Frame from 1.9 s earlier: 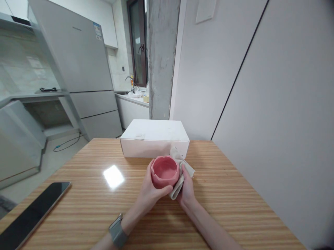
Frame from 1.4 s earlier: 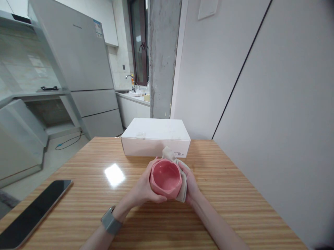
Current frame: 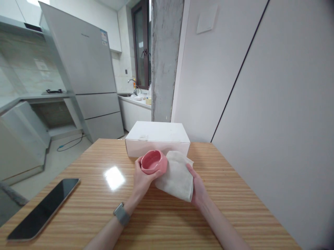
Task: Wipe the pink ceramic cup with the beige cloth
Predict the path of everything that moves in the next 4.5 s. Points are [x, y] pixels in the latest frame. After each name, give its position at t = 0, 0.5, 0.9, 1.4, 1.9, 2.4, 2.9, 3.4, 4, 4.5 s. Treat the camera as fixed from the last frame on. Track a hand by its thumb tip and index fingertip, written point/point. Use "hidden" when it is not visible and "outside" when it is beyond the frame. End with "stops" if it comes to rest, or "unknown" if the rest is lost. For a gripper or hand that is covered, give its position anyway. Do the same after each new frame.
pink ceramic cup: [154, 163] [158, 168] [171, 174] [203, 171] [209, 171] stops
beige cloth: [176, 177] [222, 179] [220, 213] [221, 214] [221, 215] [225, 214] stops
left hand: [161, 170]/[146, 157] [165, 174]/[151, 161] [180, 184]/[165, 163] [214, 185]/[199, 162] [223, 185]/[204, 160] [179, 201]/[178, 197] [157, 209]/[157, 222] stops
right hand: [185, 166]/[177, 166] [224, 194]/[219, 180] [219, 246]/[208, 212] unknown

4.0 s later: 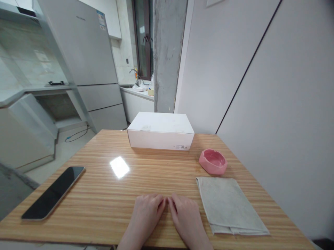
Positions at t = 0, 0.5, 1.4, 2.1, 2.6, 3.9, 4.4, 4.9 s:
pink ceramic cup: [213, 162] [213, 162] [213, 162] [213, 162] [213, 162] [128, 153] stops
beige cloth: [229, 204] [229, 204] [229, 204] [229, 204] [229, 204] [229, 204] [222, 215] [169, 213]
left hand: [162, 198]/[162, 208] [162, 198]/[161, 208] [164, 197]/[161, 208] [164, 195]/[162, 205] [219, 185]/[213, 166] [135, 155]/[121, 143] [134, 153]/[120, 141] [152, 192]/[161, 185]

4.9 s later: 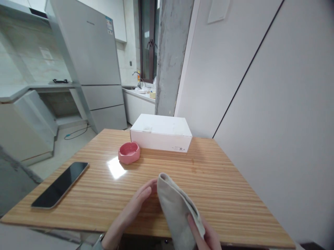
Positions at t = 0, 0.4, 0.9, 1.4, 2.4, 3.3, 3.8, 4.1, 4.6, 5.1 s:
beige cloth: [169, 207] [122, 203] [113, 190] [108, 192] stops
left hand: [152, 187]/[160, 182] [124, 186]/[124, 181] [122, 174]/[124, 163] [139, 191]/[138, 177] [158, 192]/[156, 200] stops

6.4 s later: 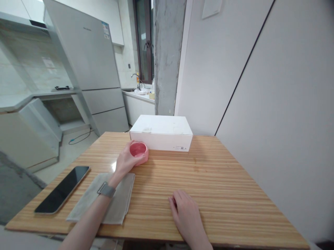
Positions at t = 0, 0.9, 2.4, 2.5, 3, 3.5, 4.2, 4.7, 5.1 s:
pink ceramic cup: [139, 152] [163, 158] [163, 158] [163, 158] [165, 156] [164, 154] hidden hidden [157, 161]
beige cloth: [106, 200] [106, 200] [145, 197] [176, 206] [201, 191] [175, 147] [164, 162] [160, 164] [165, 160]
left hand: [144, 154]/[135, 141] [142, 194]/[138, 172] [144, 195]/[152, 187] [183, 230]/[195, 223] [171, 165]/[161, 143] [171, 164]/[159, 143] [155, 150]/[163, 152] [157, 153]/[164, 156] [158, 151]/[165, 155]
right hand: [173, 197]/[173, 204] [173, 198]/[172, 205] [179, 190]/[162, 197] [189, 185]/[173, 196] [204, 179]/[196, 179] [174, 151]/[172, 147] [169, 185]/[162, 166] [164, 188]/[154, 169] [161, 178]/[155, 164]

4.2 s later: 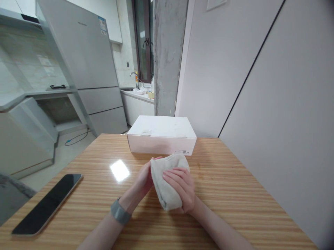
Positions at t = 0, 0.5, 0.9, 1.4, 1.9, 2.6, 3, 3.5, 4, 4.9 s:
pink ceramic cup: hidden hidden [158, 169] [163, 166] [157, 181] [155, 182] [155, 186] [168, 173] [156, 184] [165, 177]
beige cloth: [168, 181] [162, 182] [166, 173] [174, 168] [167, 182] [166, 185] [167, 186] [180, 174] [168, 185] [171, 187]
left hand: [155, 156]/[164, 158] [157, 161]/[165, 163] [159, 158]/[167, 162] [160, 161]/[164, 164] [164, 160]/[169, 164] [160, 162]/[166, 171] [163, 161]/[172, 173] [163, 164]/[172, 162] [164, 160]/[172, 170] unknown
right hand: [172, 200]/[164, 178] [166, 204]/[155, 182] [162, 190]/[155, 173] [168, 182]/[163, 169] [165, 196]/[158, 183] [164, 203]/[157, 185] [164, 205]/[158, 188] [178, 183]/[170, 179] [165, 200]/[158, 189] [169, 201]/[161, 189]

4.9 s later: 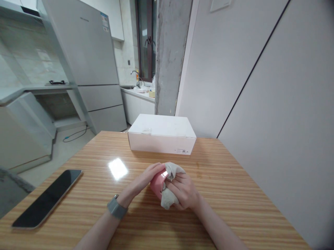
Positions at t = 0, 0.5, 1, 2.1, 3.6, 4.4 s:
pink ceramic cup: [165, 175] [170, 171] [161, 182] [162, 181] [166, 173] [172, 169]
beige cloth: [171, 185] [182, 174] [172, 183] [174, 182] [177, 177] [183, 173]
right hand: [169, 198]/[161, 187] [180, 185]/[171, 174] [171, 198]/[162, 183] [172, 196]/[163, 184] [174, 191]/[167, 176] [181, 180]/[172, 174]

